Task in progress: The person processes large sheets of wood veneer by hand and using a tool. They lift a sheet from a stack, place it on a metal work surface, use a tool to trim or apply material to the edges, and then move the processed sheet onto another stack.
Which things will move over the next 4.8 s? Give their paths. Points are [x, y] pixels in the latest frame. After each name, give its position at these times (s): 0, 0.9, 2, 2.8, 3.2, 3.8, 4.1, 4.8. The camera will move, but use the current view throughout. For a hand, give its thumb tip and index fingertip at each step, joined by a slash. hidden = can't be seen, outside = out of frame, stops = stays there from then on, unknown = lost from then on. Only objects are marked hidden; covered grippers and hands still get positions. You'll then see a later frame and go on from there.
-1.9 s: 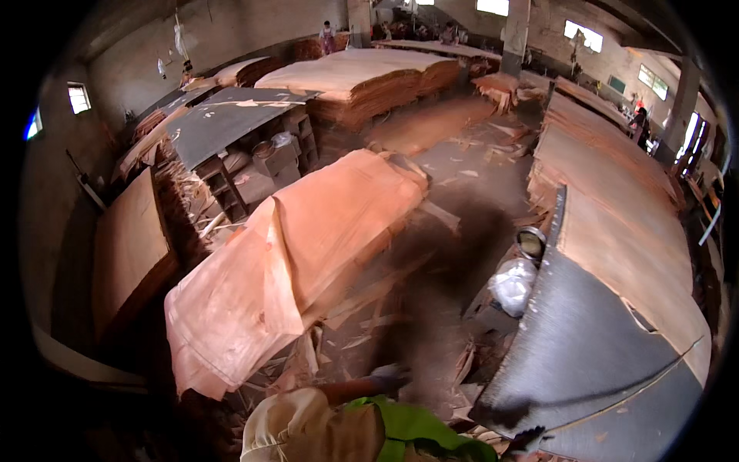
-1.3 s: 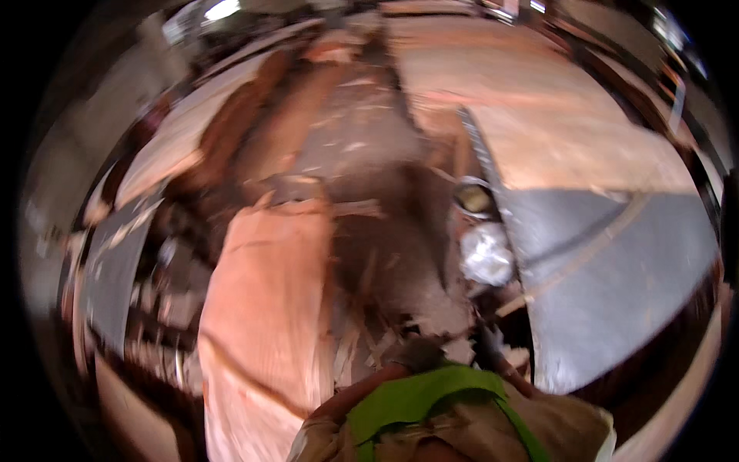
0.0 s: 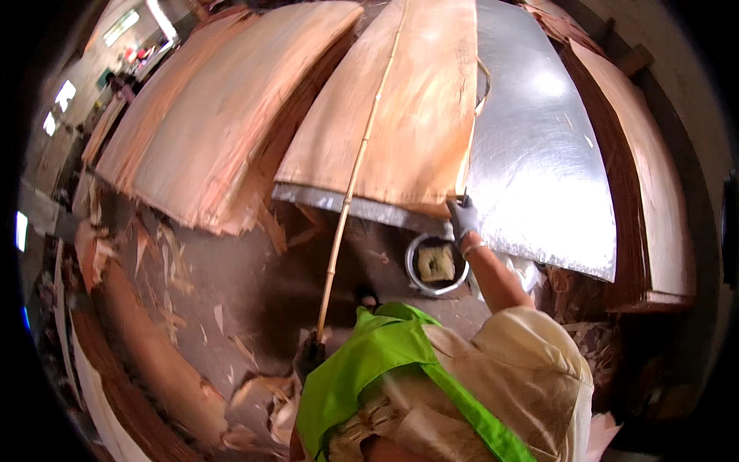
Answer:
long thin bamboo stick: [364, 144] [400, 34] hidden hidden hidden [550, 251] [517, 264] [566, 271]
large wood veneer sheet: [404, 110] [369, 77] [355, 93] [403, 83] [427, 79] [432, 65] [452, 69] [517, 94]
left hand: [318, 345]/[313, 337] [354, 210]/[359, 211] [321, 179]/[334, 189] [282, 192]/[295, 184] [319, 170]/[327, 166] [367, 176]/[347, 173] [384, 181]/[379, 171] [368, 176]/[367, 177]
right hand: [448, 198]/[454, 197] [305, 119]/[310, 121] [424, 122]/[427, 133] [566, 238]/[567, 246] [563, 199]/[565, 207] [544, 263]/[548, 268] [511, 310]/[516, 315] [570, 297]/[571, 301]

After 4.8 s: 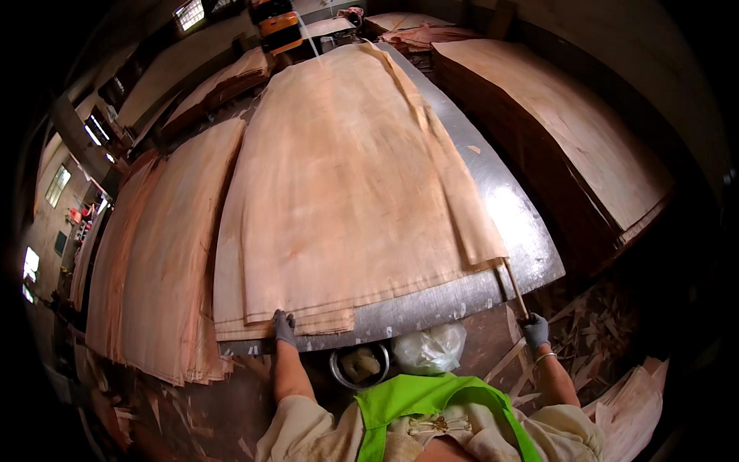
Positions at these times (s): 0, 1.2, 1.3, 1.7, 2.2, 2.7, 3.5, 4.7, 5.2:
long thin bamboo stick: [515, 289] [377, 232] stops
narrow veneer strip with a knot: hidden outside outside outside outside outside outside [586, 447] [603, 262]
small dark knife: hidden hidden hidden hidden outside hidden hidden hidden [629, 248]
left hand: [282, 309]/[283, 308] [393, 368]/[403, 355] [408, 377]/[420, 363] [498, 406]/[504, 402] outside outside unknown
right hand: [522, 320]/[526, 322] [454, 390]/[459, 384] [461, 402]/[465, 395] outside outside [449, 454]/[442, 449] [492, 437]/[489, 431] [639, 391]/[628, 396] [618, 217]/[622, 221]

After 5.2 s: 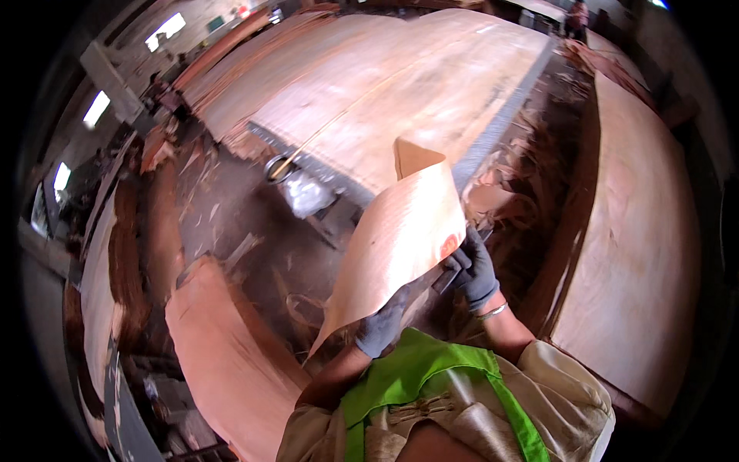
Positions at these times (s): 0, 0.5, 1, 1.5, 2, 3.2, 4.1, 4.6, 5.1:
narrow veneer strip with a knot: [398, 237] [475, 182] [477, 140] [506, 132] [477, 111] [452, 142] [474, 142] [463, 152] [460, 146]
small dark knife: [448, 277] [583, 184] [591, 177] [566, 115] [547, 79] [525, 86] [524, 86] hidden hidden
left hand: [404, 293]/[399, 276] [360, 226]/[370, 211] [358, 127]/[364, 124] [392, 129]/[392, 130] [398, 124]/[404, 125] [430, 144]/[434, 147] [440, 185]/[442, 199] [453, 172]/[453, 187] [470, 150]/[457, 156]
right hand: [470, 229]/[466, 236] [569, 176]/[567, 188] [583, 167]/[582, 174] [580, 128]/[581, 131] [538, 81]/[539, 83] [519, 89]/[519, 92] [517, 87]/[520, 90] [522, 89]/[521, 89] [490, 115]/[480, 118]

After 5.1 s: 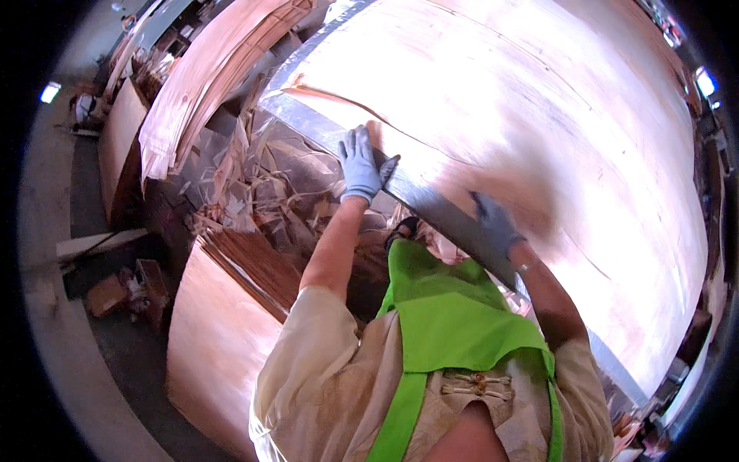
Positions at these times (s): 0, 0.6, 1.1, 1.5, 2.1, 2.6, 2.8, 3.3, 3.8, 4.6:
narrow veneer strip with a knot: [445, 167] [539, 253] [539, 253] [539, 253] [539, 253] [539, 253] [539, 253] [539, 253] [511, 226] [502, 227]
small dark knife: hidden [384, 147] [479, 180] [477, 177] [561, 232] [559, 247] [586, 287] [570, 373] [563, 263] [562, 269]
thin veneer offcut: hidden hidden hidden hidden hidden hidden hidden hidden [503, 172] [404, 111]
left hand: [396, 159]/[364, 129] [397, 160]/[368, 124] [393, 160]/[386, 129] [478, 192]/[475, 156] unknown
right hand: [482, 209]/[477, 191] [404, 151]/[404, 148] [489, 186]/[492, 181] [481, 187]/[487, 190] [562, 231]/[570, 229] [564, 259]/[561, 253] [588, 295]/[585, 288] [568, 368]/[565, 371] [560, 278]/[563, 275] [560, 281]/[564, 279]

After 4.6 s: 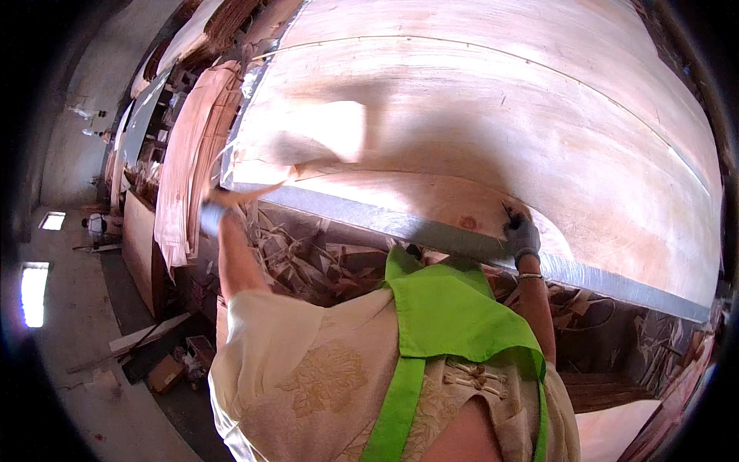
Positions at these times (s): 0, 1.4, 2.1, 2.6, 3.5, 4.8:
narrow veneer strip with a knot: [433, 199] [412, 197] stops
small dark knife: [507, 211] outside outside hidden hidden [561, 265]
strip of white tape: hidden outside outside [382, 10] [572, 289] hidden
left hand: [231, 200]/[226, 205] [259, 27]/[255, 15] outside outside [566, 285]/[578, 275] [536, 239]/[554, 247]
right hand: [509, 224]/[516, 221] outside [294, 6]/[299, 12] [397, 33]/[408, 9] [559, 301]/[576, 299] [549, 260]/[546, 255]

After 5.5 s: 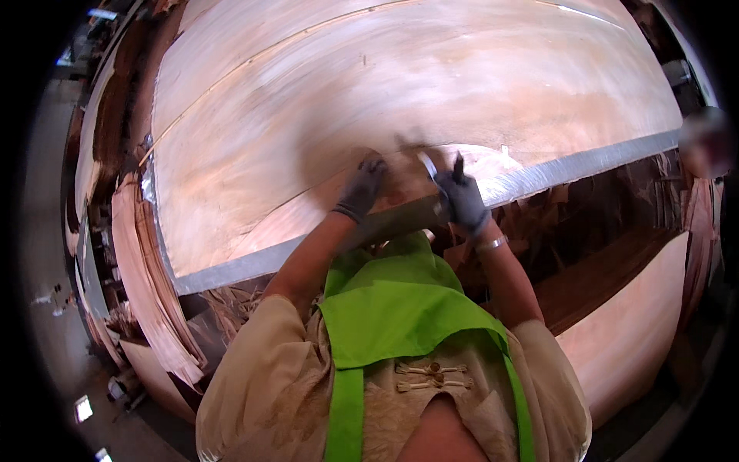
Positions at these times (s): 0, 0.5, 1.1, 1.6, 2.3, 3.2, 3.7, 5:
small dark knife: [458, 165] [442, 165] [329, 198] [260, 222] [282, 198] [473, 131] hidden [234, 249]
strip of white tape: [427, 165] [424, 169] [305, 234] [281, 243] [252, 234] [268, 221] stops
left hand: [391, 182]/[398, 166] [407, 176]/[413, 156] [288, 258]/[286, 242] [258, 255]/[252, 238] [276, 232]/[274, 213] [353, 183]/[366, 163] [439, 162]/[447, 140] [230, 349]/[223, 346]
right hand: [440, 176]/[436, 185] [427, 180]/[425, 188] [314, 245]/[316, 241] [261, 239]/[269, 239] [276, 217]/[281, 214] [456, 139]/[461, 140] [468, 164]/[477, 166] [237, 256]/[241, 260]

